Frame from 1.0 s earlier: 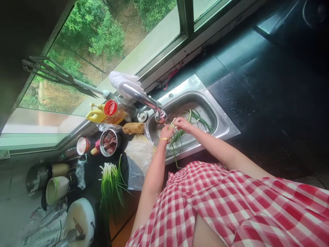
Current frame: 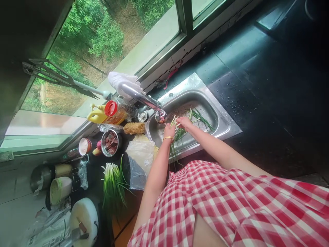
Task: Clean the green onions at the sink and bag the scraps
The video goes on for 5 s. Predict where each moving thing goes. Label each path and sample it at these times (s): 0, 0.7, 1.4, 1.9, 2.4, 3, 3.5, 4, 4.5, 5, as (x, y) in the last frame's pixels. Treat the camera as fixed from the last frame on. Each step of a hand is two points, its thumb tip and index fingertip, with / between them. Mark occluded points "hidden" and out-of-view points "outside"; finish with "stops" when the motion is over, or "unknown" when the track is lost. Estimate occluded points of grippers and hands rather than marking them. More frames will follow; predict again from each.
right hand: (175, 120)/(176, 122) (179, 119)/(179, 121) (173, 120)/(176, 123) (175, 115)/(176, 121) (172, 120)/(174, 123) (180, 111)/(181, 115) (173, 122)/(171, 122) (172, 119)/(175, 123) (169, 121)/(171, 123) (170, 119)/(169, 122)

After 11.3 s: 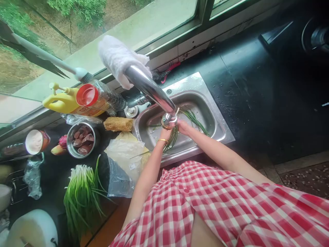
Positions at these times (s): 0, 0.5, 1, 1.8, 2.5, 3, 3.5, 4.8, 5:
bunch of green onions with white stems: (173, 132) (174, 133) (174, 127) (179, 123) (174, 127) (172, 136) (175, 136) (173, 138) (173, 138)
left hand: (174, 125)/(174, 128) (170, 129)/(171, 130) (169, 128)/(170, 124) (166, 134)/(166, 124) (171, 126)/(170, 124) (169, 126)/(168, 126) (167, 125)/(168, 130) (171, 121)/(171, 120) (174, 122)/(173, 120)

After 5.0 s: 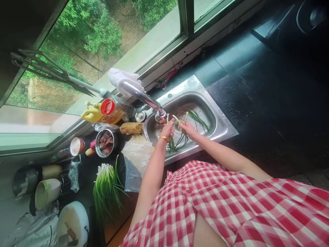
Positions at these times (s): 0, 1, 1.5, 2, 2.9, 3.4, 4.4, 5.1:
bunch of green onions with white stems: (175, 136) (173, 140) (166, 136) (165, 131) (170, 133) (170, 136) (173, 134) (173, 137)
few dark-leaved green onion stalks: (198, 120) (198, 120) (198, 120) (198, 120) (182, 134) (187, 137) (185, 131) (188, 124)
left hand: (173, 121)/(175, 120) (170, 120)/(170, 128) (162, 118)/(164, 120) (157, 113)/(158, 116) (173, 120)/(173, 121) (171, 123)/(170, 127) (175, 122)/(175, 124) (174, 125)/(174, 130)
right hand: (178, 125)/(180, 127) (170, 136)/(173, 138) (175, 125)/(177, 130) (179, 132)/(181, 134) (173, 127)/(174, 127) (172, 129)/(175, 131) (174, 125)/(176, 126) (183, 113)/(184, 114)

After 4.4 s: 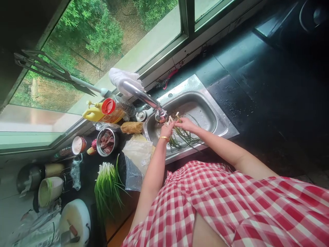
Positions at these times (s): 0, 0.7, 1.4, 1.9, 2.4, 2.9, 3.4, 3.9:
few dark-leaved green onion stalks: (185, 130) (188, 123) (182, 129) hidden hidden hidden hidden hidden
right hand: (175, 124)/(177, 125) (184, 112)/(185, 113) (170, 118)/(169, 122) (176, 123)/(176, 124) (178, 106)/(176, 109) (186, 101)/(185, 102) (180, 120)/(182, 120) (174, 123)/(176, 124)

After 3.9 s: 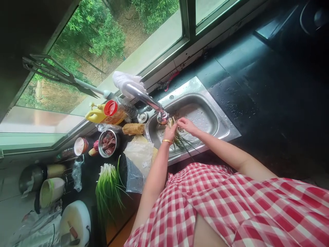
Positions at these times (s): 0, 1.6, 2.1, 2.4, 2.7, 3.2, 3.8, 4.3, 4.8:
bunch of green onions with white stems: (176, 134) (179, 129) (178, 104) (191, 86) (218, 67) (176, 127) (177, 126) (180, 126) (180, 123)
left hand: (178, 124)/(177, 123) (175, 121)/(177, 118) (178, 116)/(175, 114) (176, 123)/(176, 126) (159, 125)/(163, 130) (149, 119)/(155, 125) (167, 120)/(168, 121) (172, 123)/(173, 123) unknown
right hand: (176, 124)/(178, 125) (174, 128)/(172, 126) (173, 93)/(173, 102) (190, 71)/(184, 83) (206, 59)/(206, 70) (169, 121)/(170, 122) (169, 123)/(170, 121) (172, 124)/(173, 122) (171, 121)/(175, 121)

